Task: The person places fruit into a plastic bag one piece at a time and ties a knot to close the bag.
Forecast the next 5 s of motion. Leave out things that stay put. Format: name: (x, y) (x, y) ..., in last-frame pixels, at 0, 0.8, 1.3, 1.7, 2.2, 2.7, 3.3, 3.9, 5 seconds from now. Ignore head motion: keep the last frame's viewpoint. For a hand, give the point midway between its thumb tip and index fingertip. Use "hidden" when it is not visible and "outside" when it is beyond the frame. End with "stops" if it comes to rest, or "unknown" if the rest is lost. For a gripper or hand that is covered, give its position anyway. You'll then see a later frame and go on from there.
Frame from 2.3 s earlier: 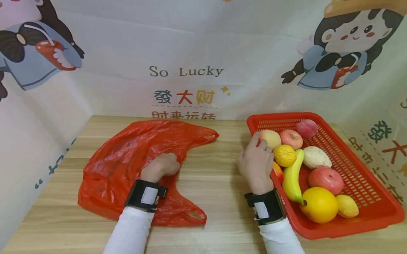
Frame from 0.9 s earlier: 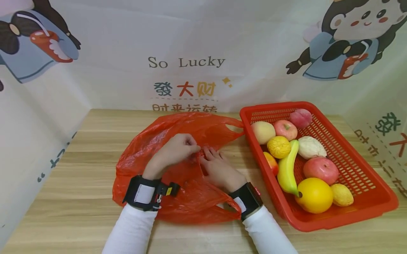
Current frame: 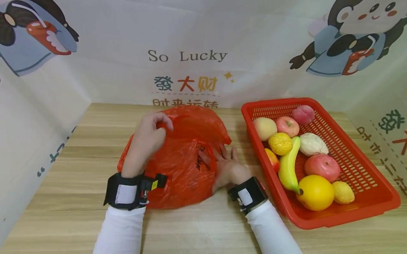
red plastic bag: (177, 158) (179, 155) (177, 150) (180, 148) (181, 152) (182, 151) (182, 151) (184, 149) (184, 148)
pale yellow peach: (265, 128) (265, 128) (265, 128) (265, 128) (265, 128) (265, 128) (265, 128) (259, 128) (260, 117)
left hand: (164, 129) (155, 134) (146, 123) (153, 121) (160, 117) (156, 112) stops
right hand: (199, 168) (199, 170) (200, 169) (203, 153) (197, 145) (223, 102) (249, 120) (246, 131) (250, 120)

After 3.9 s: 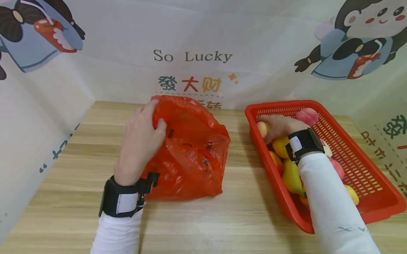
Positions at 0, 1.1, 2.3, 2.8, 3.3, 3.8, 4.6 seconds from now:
red plastic bag: (187, 150) (187, 148) (186, 148) (187, 149) (186, 151) (179, 154) (176, 149)
pale yellow peach: (264, 130) (267, 118) (238, 100) (194, 122) (181, 135) hidden hidden
left hand: (159, 110) (159, 113) (160, 114) (162, 114) (159, 114) (152, 118) (142, 116)
right hand: (250, 133) (254, 121) (226, 103) (188, 126) (174, 139) (164, 159) (159, 159)

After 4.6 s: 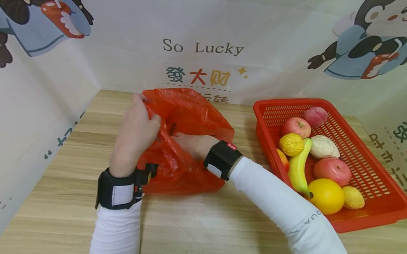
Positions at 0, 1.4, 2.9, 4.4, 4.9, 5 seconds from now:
red apple: (296, 128) (296, 128) (296, 128) (286, 130) (300, 118) (301, 114)
right hand: (164, 152) (194, 135) (271, 125) (269, 133) (280, 116) (281, 112)

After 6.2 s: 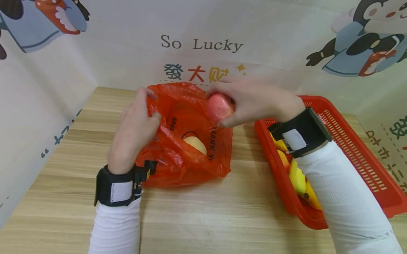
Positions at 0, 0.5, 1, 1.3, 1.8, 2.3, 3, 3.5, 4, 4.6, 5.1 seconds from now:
red apple: (221, 108) (195, 115) (186, 111) (180, 115) (175, 123) (179, 127) (180, 126) (189, 131) stops
right hand: (208, 114) (186, 120) (179, 115) (173, 116) (171, 123) (176, 131) (176, 128) (189, 128) (250, 103) (286, 116) (283, 125)

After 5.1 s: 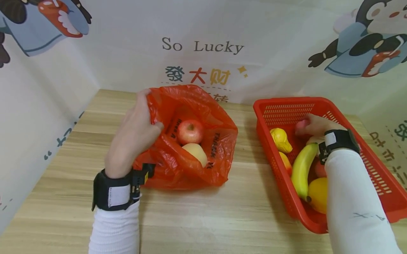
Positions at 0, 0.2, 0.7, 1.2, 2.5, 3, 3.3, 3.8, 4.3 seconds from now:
small dark pink fruit: (304, 127) (301, 128) (300, 129) (299, 130) (315, 98) (259, 88) (219, 101) (186, 119) (172, 134)
right hand: (285, 126) (283, 129) (284, 132) (283, 133) (291, 103) (241, 96) (206, 108) (178, 124) (164, 138)

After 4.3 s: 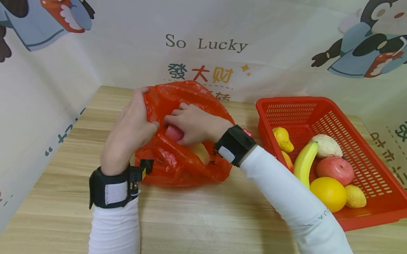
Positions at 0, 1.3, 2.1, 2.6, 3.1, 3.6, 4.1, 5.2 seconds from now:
right hand: (166, 135) (161, 143) (176, 129) (218, 109) (278, 105) (307, 125) (304, 139) (298, 149)

